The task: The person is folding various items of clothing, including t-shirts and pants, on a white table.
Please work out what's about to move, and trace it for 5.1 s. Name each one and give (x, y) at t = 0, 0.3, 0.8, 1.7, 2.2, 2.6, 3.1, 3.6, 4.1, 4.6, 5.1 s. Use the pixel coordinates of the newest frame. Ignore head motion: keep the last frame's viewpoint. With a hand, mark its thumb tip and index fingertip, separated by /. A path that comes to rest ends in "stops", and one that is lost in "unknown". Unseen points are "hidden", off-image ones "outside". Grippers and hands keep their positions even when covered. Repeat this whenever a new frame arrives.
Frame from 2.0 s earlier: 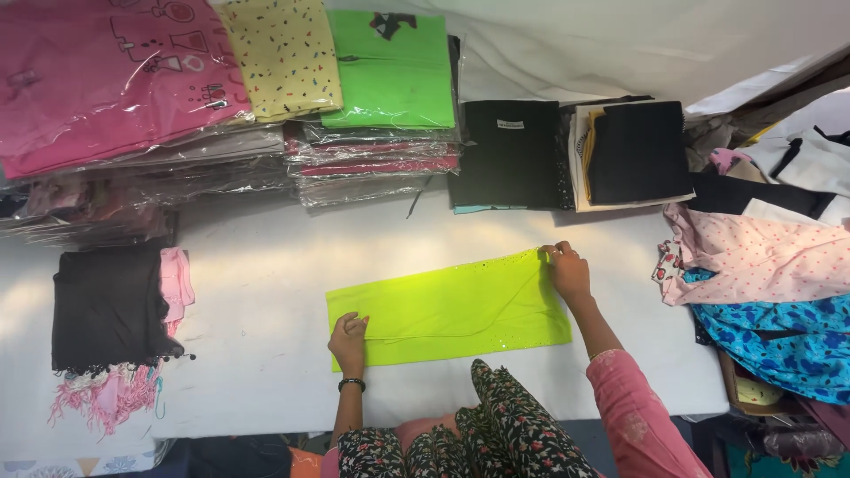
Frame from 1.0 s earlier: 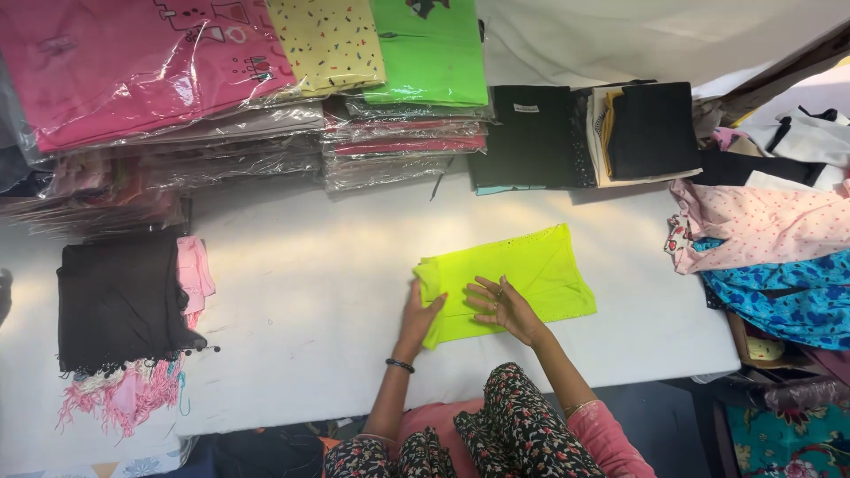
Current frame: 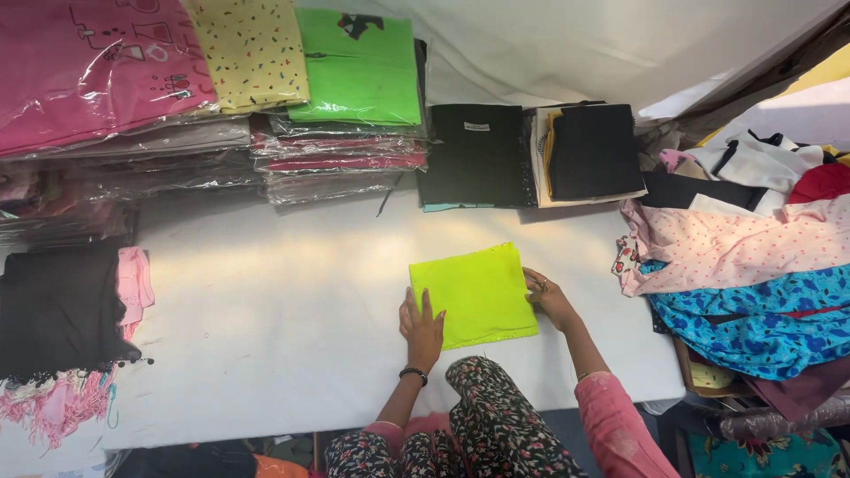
lime green sequined top: (473, 295) (487, 293) (512, 286) (519, 249) (473, 128) (477, 132) (528, 156) stops
pink polka-dot pants: (744, 244) (744, 244) (744, 244) (744, 244) (744, 244) (744, 244) (744, 244) (846, 245) (513, 263) (488, 284) (483, 306)
left hand: (441, 313)/(422, 290) (457, 301)/(447, 295) (517, 347)/(529, 325) (484, 259)/(475, 235) (446, 167)/(425, 157) (442, 190)/(423, 183) (453, 297)/(454, 300) (488, 281)/(498, 289) (494, 319)/(497, 312) (512, 349)/(487, 316) (499, 296)/(479, 241)
right hand: (525, 296)/(523, 269) (515, 296)/(512, 283) (535, 281)/(507, 276) (528, 255)/(522, 212) (491, 163)/(504, 125) (491, 181)/(492, 158) (740, 253)/(767, 254) (779, 264)/(786, 266) (576, 352)/(574, 344) (523, 329)/(529, 318) (527, 288)/(514, 259)

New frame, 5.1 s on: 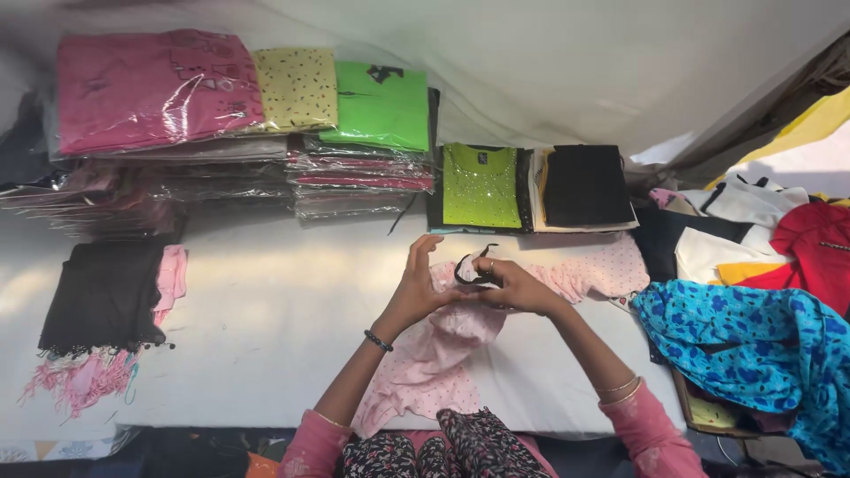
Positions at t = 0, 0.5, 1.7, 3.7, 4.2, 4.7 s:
pink polka-dot pants: (458, 319) (445, 238) (446, 266) (445, 286) (421, 155) (432, 229)
left hand: (457, 292)/(442, 241) (414, 173)/(412, 122) (450, 155)/(427, 156) (361, 405)/(373, 388) (300, 135)/(303, 114) (314, 190)/(329, 174)
right hand: (483, 286)/(474, 261) (464, 134)/(422, 104) (420, 238)/(441, 196) (561, 382)/(537, 355) (587, 108)/(597, 93) (539, 188)/(536, 171)

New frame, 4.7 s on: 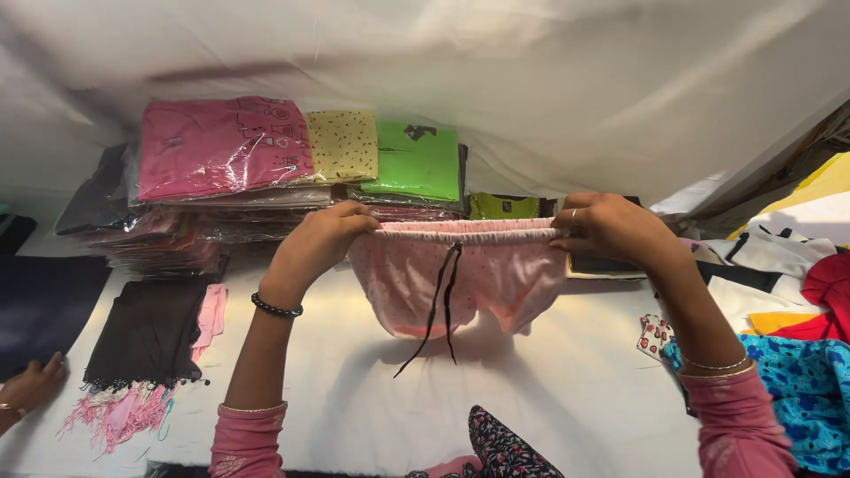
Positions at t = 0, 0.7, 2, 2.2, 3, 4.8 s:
pink polka-dot pants: (458, 279) (463, 287) (492, 122) (489, 119) (594, 157) (524, 242)
left hand: (366, 239)/(380, 225) (441, 240)/(432, 226) (464, 256)/(443, 226) (455, 257)/(428, 234) (429, 281)/(429, 276) (340, 315)/(335, 304)
right hand: (559, 241)/(555, 226) (490, 244)/(495, 232) (584, 33)/(557, 7) (585, 33)/(558, 7) (721, 14)/(714, 24) unknown

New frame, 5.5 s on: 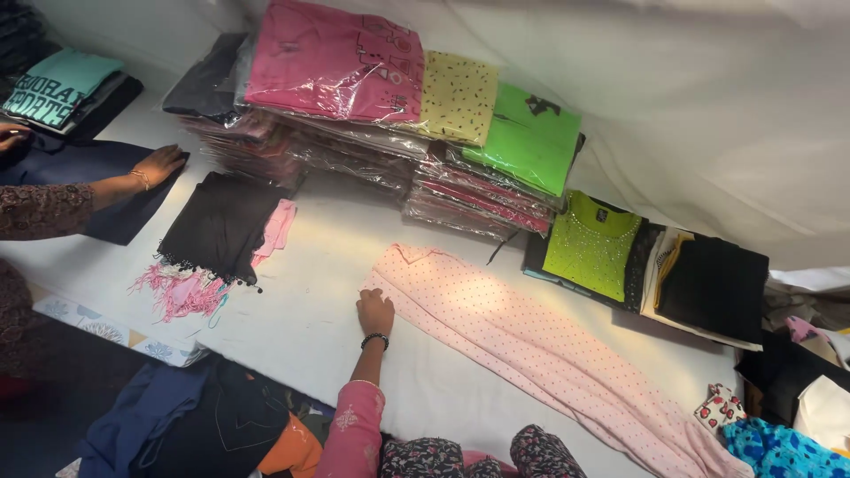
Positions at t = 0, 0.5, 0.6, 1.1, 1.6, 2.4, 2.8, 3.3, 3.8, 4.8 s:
pink polka-dot pants: (551, 356) (490, 314) (475, 304) (429, 277) (420, 259) (418, 254) (448, 262) (443, 303) (447, 321) (482, 338)
left hand: (391, 299)/(384, 290) (375, 287)/(380, 289) (372, 284)/(380, 287) (372, 287)/(369, 280) (377, 309)/(381, 300) (363, 273)/(343, 259) (366, 236)/(368, 234) (311, 253)/(306, 254) (289, 264)/(282, 263) (313, 314)/(307, 301)
right hand: (760, 447)/(753, 438) (418, 307)/(420, 293) (412, 295)/(411, 290) (390, 275)/(385, 258) (387, 276)/(388, 278) (389, 236)/(393, 222) (394, 252)/(395, 242) (605, 391)/(618, 374) (631, 416)/(658, 391) (683, 461)/(678, 444)

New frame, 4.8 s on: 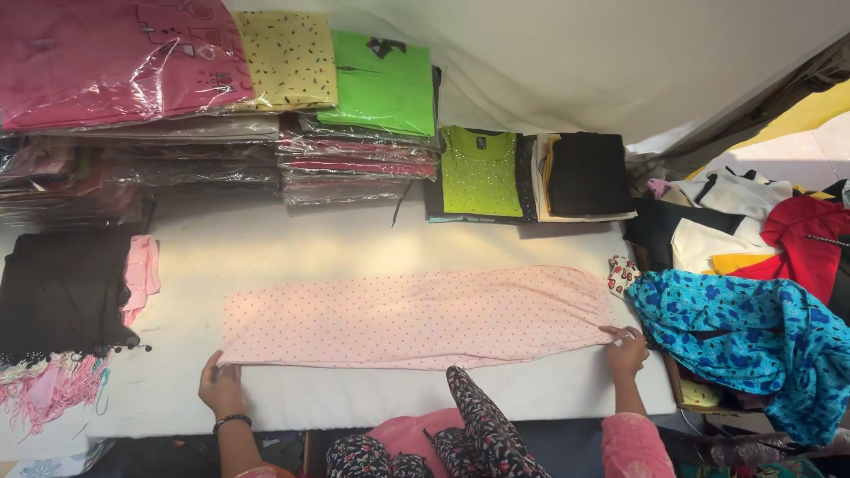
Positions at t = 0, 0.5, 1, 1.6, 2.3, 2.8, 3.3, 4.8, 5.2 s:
pink polka-dot pants: (418, 319) (410, 346) (410, 346) (425, 322) (457, 313) (459, 304) (445, 272) (443, 304) (421, 302)
left hand: (227, 360)/(214, 350) outside/(357, 409) (171, 392)/(204, 375) (449, 366)/(449, 352) (302, 350)/(303, 320) (291, 320)/(292, 295) (240, 308)/(245, 304) (247, 321)/(216, 325) (212, 318)/(204, 336)
right hand: (615, 338)/(608, 325) (520, 424)/(508, 416) (746, 392)/(733, 376) (461, 370)/(462, 354) (481, 370)/(478, 368) (590, 302)/(579, 281) (610, 272)/(602, 257) (584, 309)/(605, 311) (586, 311)/(604, 316)

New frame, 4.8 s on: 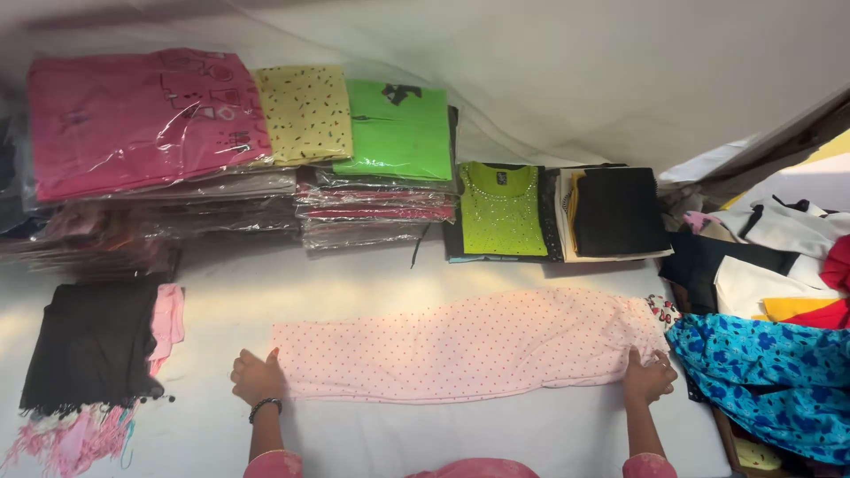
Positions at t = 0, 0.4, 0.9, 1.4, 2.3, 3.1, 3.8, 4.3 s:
pink polka-dot pants: (471, 349) (474, 355) (489, 342) (508, 342) (528, 348) (537, 346) (533, 347) (479, 350)
left hand: (281, 349)/(252, 351) (249, 345)/(240, 362) (277, 365)/(266, 387) (405, 386)/(386, 345) (445, 407)/(438, 378) (484, 390)/(480, 367) (451, 361)/(443, 351) (417, 359)/(410, 344)
right hand: (627, 346)/(651, 349) (630, 348)/(650, 353) (500, 379)/(513, 353) (433, 343)/(413, 346) (422, 349)/(424, 344) (634, 352)/(641, 360) (592, 354)/(630, 364) (538, 339)/(546, 330)

